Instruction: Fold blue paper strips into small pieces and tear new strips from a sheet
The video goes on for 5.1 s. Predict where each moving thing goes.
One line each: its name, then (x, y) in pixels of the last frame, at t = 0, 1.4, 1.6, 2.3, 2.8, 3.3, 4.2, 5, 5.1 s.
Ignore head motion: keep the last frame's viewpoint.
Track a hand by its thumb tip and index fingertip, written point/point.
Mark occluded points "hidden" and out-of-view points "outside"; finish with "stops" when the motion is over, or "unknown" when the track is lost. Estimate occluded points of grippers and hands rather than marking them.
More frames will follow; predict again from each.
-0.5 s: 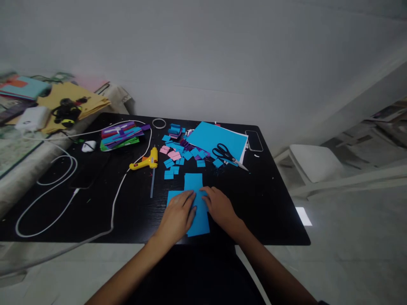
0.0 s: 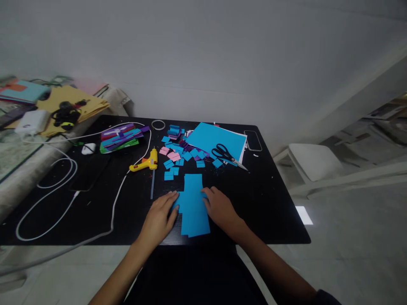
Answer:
creased blue paper sheet: (193, 202) (195, 202) (195, 201) (201, 201) (204, 202) (204, 201) (207, 189) (202, 207) (200, 206)
left hand: (178, 207)/(180, 194) (176, 206)/(177, 192) (175, 206)/(177, 192) (204, 207)/(207, 195) (204, 210)/(205, 193) (205, 212)/(206, 191) (202, 193)/(198, 196) (190, 193)/(187, 182) (183, 192)/(180, 181)
right hand: (204, 197)/(200, 192) (216, 188)/(217, 190) (221, 188)/(222, 190) (209, 202)/(207, 194) (213, 213)/(209, 198) (213, 211)/(209, 194) (225, 184)/(219, 176) (220, 191)/(218, 189) (221, 189)/(219, 188)

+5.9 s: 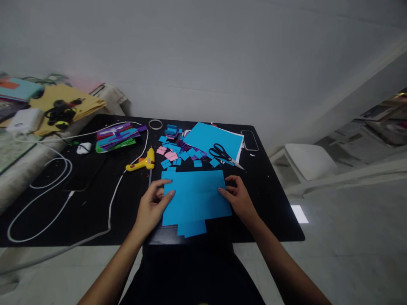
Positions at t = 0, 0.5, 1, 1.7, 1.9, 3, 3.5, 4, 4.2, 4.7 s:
creased blue paper sheet: (196, 197) (196, 191) (196, 204) (191, 207) (189, 203) (190, 203) (192, 202) (192, 201) (193, 202) (195, 204)
left hand: (174, 191)/(170, 181) (177, 197)/(176, 187) (186, 207)/(189, 205) (172, 195)/(172, 199) (170, 191)/(170, 196) (186, 207)/(191, 195) (187, 208)/(191, 195) (186, 207)/(190, 196) (188, 206)/(191, 196) (197, 191)/(193, 197)
right hand: (219, 188)/(223, 182) (216, 195)/(216, 186) (205, 204)/(202, 195) (209, 199)/(208, 202) (215, 191)/(215, 195) (195, 190)/(196, 195) (209, 190)/(210, 195) (221, 189)/(224, 196) (215, 188)/(216, 194) (203, 193)/(201, 196)

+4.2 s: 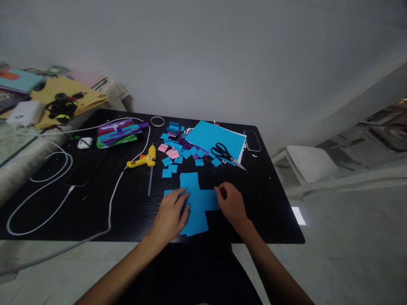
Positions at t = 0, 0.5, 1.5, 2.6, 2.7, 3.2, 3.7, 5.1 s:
creased blue paper sheet: (193, 201) (195, 203) (188, 202) (189, 206) (191, 207) (197, 218) (196, 217) (199, 225)
left hand: (188, 204)/(192, 194) (198, 190)/(193, 196) (166, 189)/(162, 202) (184, 202)/(183, 197) (186, 201)/(182, 202) (193, 199)/(185, 209) (196, 197)/(190, 179) (198, 180)/(196, 184)
right hand: (216, 187)/(217, 194) (204, 192)/(202, 195) (204, 192)/(201, 194) (213, 194)/(214, 187) (212, 193)/(212, 185) (203, 184)/(208, 180) (200, 184)/(201, 182) (200, 181)/(198, 182)

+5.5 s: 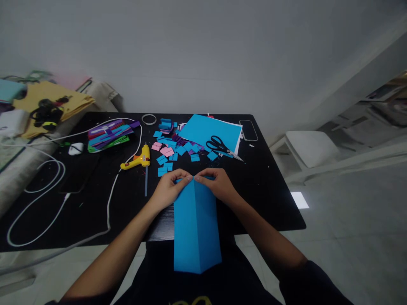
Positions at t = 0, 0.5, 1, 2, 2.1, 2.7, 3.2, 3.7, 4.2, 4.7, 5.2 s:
creased blue paper sheet: (196, 224) (196, 210) (193, 199) (194, 202) (194, 202) (194, 201) (193, 195) stops
left hand: (193, 176)/(192, 179) (190, 173)/(189, 174) (184, 191)/(194, 177) (189, 195)/(190, 178) (189, 195)/(190, 179) (187, 195)/(187, 178) (187, 191)/(186, 176) (189, 202)/(188, 184) stops
right hand: (195, 177)/(195, 179) (198, 173)/(197, 173) (203, 173)/(198, 165) (203, 187)/(203, 174) (203, 187)/(203, 174) (205, 187)/(205, 173) (203, 192)/(202, 178) (203, 193)/(203, 178) (203, 193)/(204, 178) stops

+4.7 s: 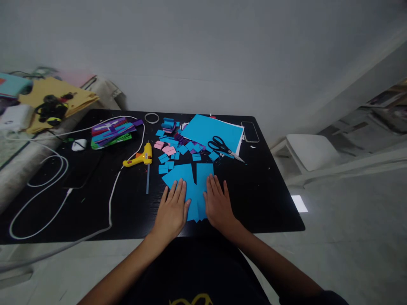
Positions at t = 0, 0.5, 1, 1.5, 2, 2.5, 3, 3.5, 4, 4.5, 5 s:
creased blue paper sheet: (193, 193) (192, 193) (188, 190) (189, 197) (189, 197) (188, 202) (194, 199) (195, 203) (189, 207) (190, 211) (192, 214)
stack of blue paper strips: (168, 180) (168, 180) (168, 180) (203, 206) (202, 208) (202, 206) (205, 206) (202, 208) (206, 214) (204, 216) (204, 218)
blue paper strip: hidden (206, 185) (213, 184) (212, 186) (210, 180) (212, 187) (208, 194) (202, 202) (194, 209) (192, 212) (193, 215)
left hand: (189, 200)/(187, 183) (189, 200)/(188, 182) (189, 200)/(187, 182) (193, 205)/(190, 190) (191, 203)/(183, 185) (170, 193)/(170, 180) (174, 191)/(179, 179) (169, 197)/(174, 183) (171, 198)/(176, 185) (171, 209)/(175, 197) (168, 207)/(174, 195)
right hand: (205, 192)/(206, 178) (206, 192)/(207, 177) (214, 189)/(216, 175) (210, 192)/(210, 180) (200, 191)/(199, 179) (207, 192)/(213, 174) (209, 191)/(212, 172) (198, 196)/(200, 180) (198, 190)/(200, 178) (198, 198)/(203, 181) (197, 199)/(199, 184)

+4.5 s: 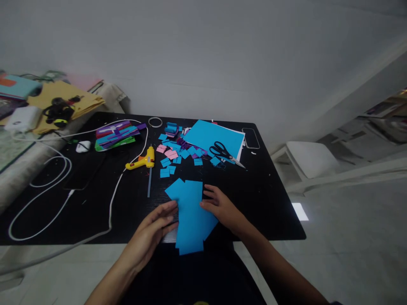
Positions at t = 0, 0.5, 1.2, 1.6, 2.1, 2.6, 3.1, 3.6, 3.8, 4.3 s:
creased blue paper sheet: (191, 216) (193, 219) (194, 219) (193, 219) (194, 217) (195, 180) (195, 179) (194, 183) (195, 182) (194, 187)
stack of blue paper strips: (206, 221) (205, 223) (203, 222) (202, 223) (201, 223) (192, 170) (195, 178) (194, 182) (195, 181) (194, 186)
blue paper strip: (193, 217) (194, 220) (194, 220) (194, 220) (195, 218) (197, 181) (195, 179) (194, 183) (195, 182) (194, 187)
left hand: (173, 213)/(176, 201) (169, 211)/(176, 199) (175, 213)/(180, 198) (175, 214)/(181, 200) (179, 216)/(183, 200) (194, 193)/(196, 184) (194, 190)/(194, 180) (194, 192)/(192, 181) (195, 192)/(193, 177) (194, 193)/(194, 186)
right hand: (200, 202)/(204, 186) (198, 204)/(200, 188) (195, 207)/(199, 188) (195, 208)/(204, 184) (196, 207)/(206, 183) (197, 188)/(195, 180) (191, 188)/(193, 175) (190, 189)/(190, 181) stops

